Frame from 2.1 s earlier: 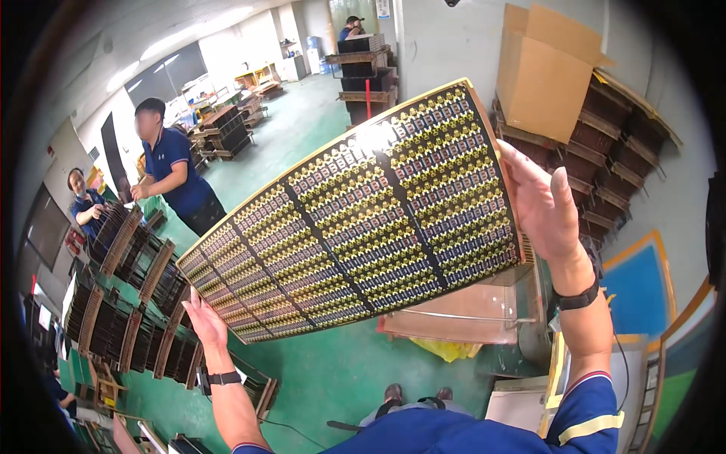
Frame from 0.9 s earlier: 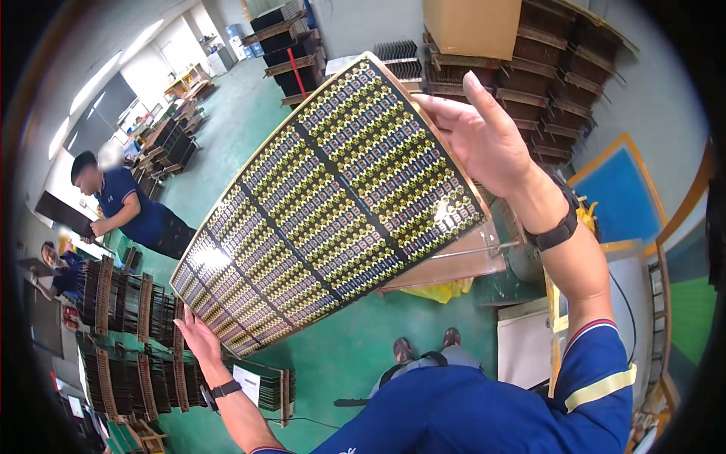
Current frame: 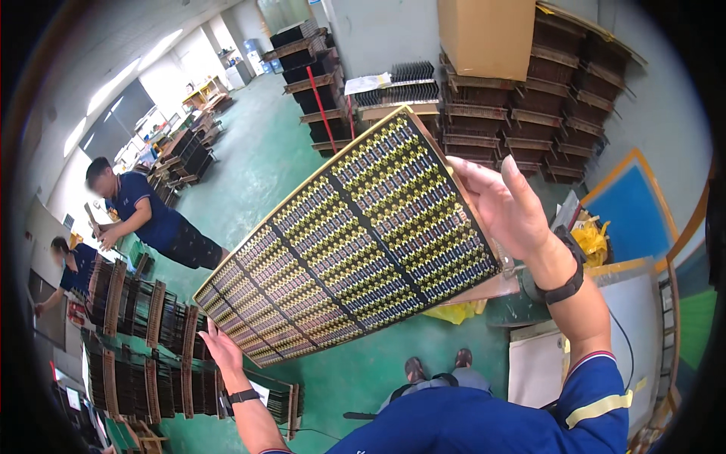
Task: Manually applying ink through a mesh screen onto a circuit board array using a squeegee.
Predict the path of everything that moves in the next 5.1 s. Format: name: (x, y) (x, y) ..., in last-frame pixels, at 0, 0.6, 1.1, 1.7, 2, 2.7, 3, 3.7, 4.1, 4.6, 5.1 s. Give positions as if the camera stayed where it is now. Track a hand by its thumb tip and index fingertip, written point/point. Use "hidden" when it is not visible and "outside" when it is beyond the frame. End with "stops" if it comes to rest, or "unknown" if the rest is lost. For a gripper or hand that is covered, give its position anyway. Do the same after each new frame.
black circuit board panel with yellow print: (335, 252) (432, 230) (473, 216) (465, 195) (453, 225) (452, 222) (448, 220) (442, 228) stops
left hand: (199, 332)/(212, 311) (232, 256)/(271, 236) (327, 175)/(363, 176) (351, 211)/(330, 191) (356, 242)/(339, 228) (343, 224)/(332, 230) (344, 222)/(342, 227) (365, 221)/(345, 227) (369, 256)/(358, 253) (470, 272)/(473, 269) (507, 379)/(509, 376)
right hand: (510, 151)/(440, 163) (595, 170)/(560, 172) (611, 193)/(587, 196) (595, 192)/(599, 174) (556, 228)/(558, 205) (533, 227)/(531, 202) (530, 228)/(530, 204) (528, 223)/(527, 215) (538, 241)/(539, 230) (556, 375)/(569, 366) outside

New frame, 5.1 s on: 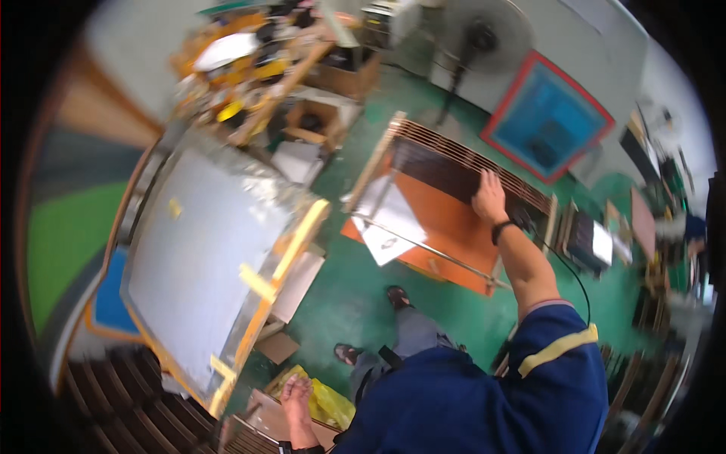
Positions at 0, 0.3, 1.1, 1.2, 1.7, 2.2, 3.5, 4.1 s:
black patterned circuit board panel: (448, 176) (462, 179) (327, 209) (302, 237) (224, 271) (222, 244) (219, 257) (215, 260)
left hand: (298, 382)/(296, 376) (306, 333)/(304, 327) (313, 253)/(307, 232) (265, 283)/(263, 260) (210, 369)/(210, 358) (267, 357)/(251, 349) (271, 359)/(252, 351) (265, 362)/(245, 351)
right hand: (476, 195)/(479, 173) (486, 200)/(486, 187) (410, 205)/(412, 177) (376, 199)/(380, 196) (236, 248)/(238, 254) (230, 228)/(230, 236) (235, 240)/(239, 243) (235, 264)/(222, 229)

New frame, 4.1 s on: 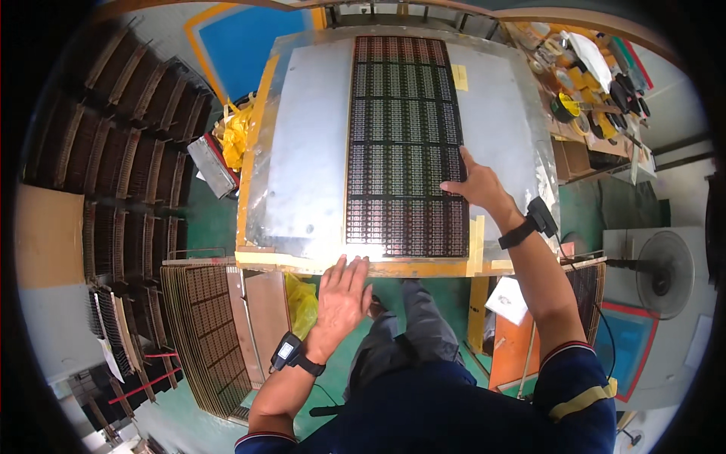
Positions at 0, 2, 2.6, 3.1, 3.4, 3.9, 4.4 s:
orange-framed mesh screen with yellow ink: hidden (373, 132) (388, 160) (389, 154) (397, 148) (394, 163) (396, 147)
metal squeegee with green blade: hidden outside (392, 11) (397, 35) (409, 20) (410, 69) (393, 288)
left hand: (368, 288)/(365, 260) (307, 350)/(292, 322) (331, 328)/(327, 315) (326, 348)/(315, 331) (321, 352)/(306, 339) (324, 338)/(311, 319) (324, 316)/(322, 313)
right hand: (445, 186)/(466, 146) (584, 408)/(637, 312) (454, 55)/(449, 32) (416, 27)/(408, 22) (426, 18)/(427, 18) (439, 69)/(429, 64) (431, 274)/(419, 269)

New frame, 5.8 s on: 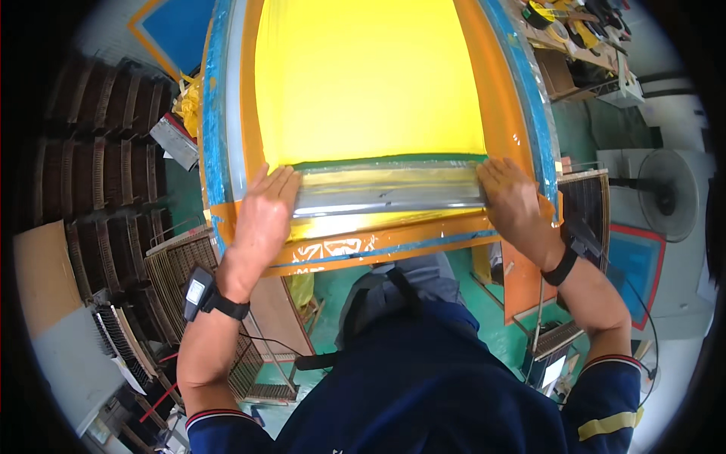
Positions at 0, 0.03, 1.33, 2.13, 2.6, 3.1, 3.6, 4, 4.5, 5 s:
black patterned circuit board panel: hidden hidden hidden hidden hidden (368, 57) (368, 57) (368, 57) (282, 119) (271, 181)
orange-framed mesh screen with yellow ink: (369, 79) (369, 79) (369, 79) (370, 87) (332, 46) hidden hidden hidden hidden hidden
metal squeegee with green blade: (388, 187) (385, 177) outside outside outside hidden hidden hidden hidden hidden
left hand: (283, 202)/(295, 181) (281, 192)/(294, 171) outside (229, 259)/(247, 248) (177, 270)/(204, 238) (278, 196)/(294, 189) (285, 143)/(298, 146) (290, 140)/(301, 143) (175, 231)/(205, 198) (192, 323)/(192, 310)
right hand: (491, 193)/(482, 172) (491, 183)/(481, 163) outside (473, 86)/(454, 54) (489, 213)/(482, 110) unknown

